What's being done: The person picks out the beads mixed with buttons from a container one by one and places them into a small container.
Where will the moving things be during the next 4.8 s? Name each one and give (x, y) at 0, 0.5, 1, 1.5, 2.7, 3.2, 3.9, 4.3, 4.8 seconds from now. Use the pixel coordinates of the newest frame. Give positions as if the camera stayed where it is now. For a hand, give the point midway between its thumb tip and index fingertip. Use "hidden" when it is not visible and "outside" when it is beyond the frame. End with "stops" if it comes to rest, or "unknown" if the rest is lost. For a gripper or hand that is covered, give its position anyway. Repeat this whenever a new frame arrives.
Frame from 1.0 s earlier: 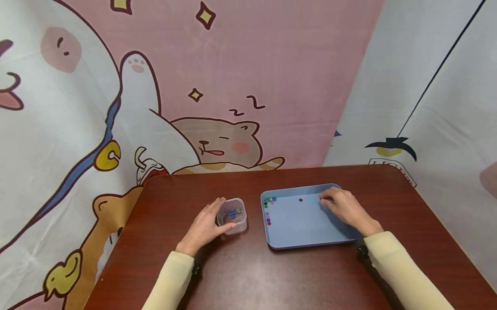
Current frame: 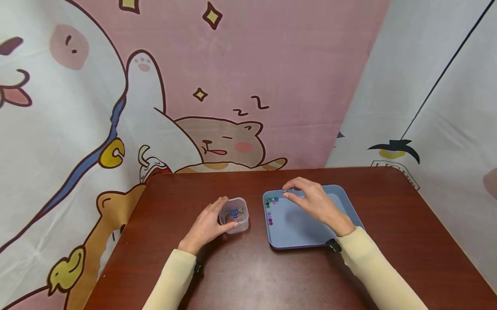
small dark glass bead: (284, 192) (253, 197) (239, 207) (237, 212) hidden hidden hidden hidden hidden
right hand: (289, 194) (258, 199) (244, 209) (241, 213) (264, 192) (282, 196) (281, 200) stops

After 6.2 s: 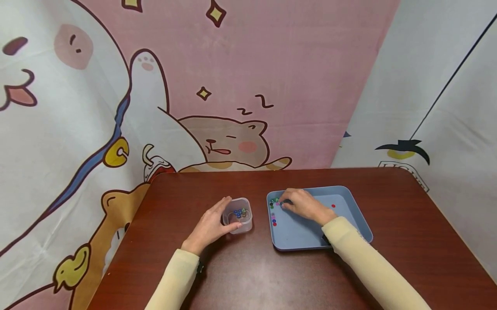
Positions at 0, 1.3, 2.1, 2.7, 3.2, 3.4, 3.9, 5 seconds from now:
blue glass bead: (281, 203) (260, 199) (246, 209) (244, 213) hidden hidden hidden hidden
right hand: (286, 205) (265, 201) (250, 212) (249, 214) (255, 202) (263, 195) (276, 194) (281, 202)

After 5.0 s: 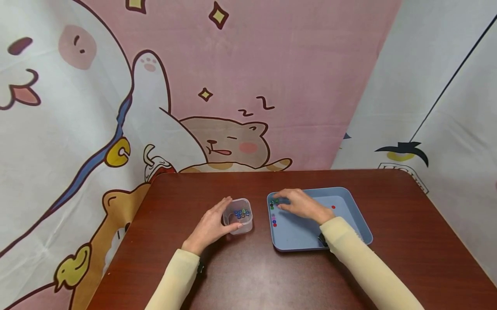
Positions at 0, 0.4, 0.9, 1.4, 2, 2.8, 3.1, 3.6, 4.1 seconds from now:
green glass bead: (277, 201) (277, 201) (277, 201) (278, 203) (280, 203) (270, 195) (265, 194) (254, 198) (245, 206)
right hand: (281, 203) (281, 205) (282, 205) (283, 207) (284, 204) (276, 197) (270, 197) (258, 200) (249, 208)

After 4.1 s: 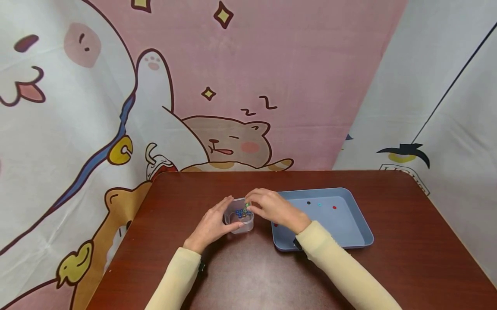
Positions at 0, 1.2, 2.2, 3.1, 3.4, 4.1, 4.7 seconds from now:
green glass bead: (247, 205) (249, 216) stops
right hand: (251, 208) (257, 199) (279, 195) (278, 203) stops

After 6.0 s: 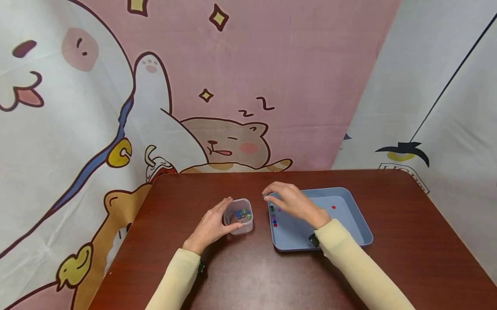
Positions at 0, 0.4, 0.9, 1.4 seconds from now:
clear greenish glass bead: (264, 195) (253, 199) (246, 204) (244, 210)
right hand: (269, 199) (259, 201) (250, 206) (249, 212)

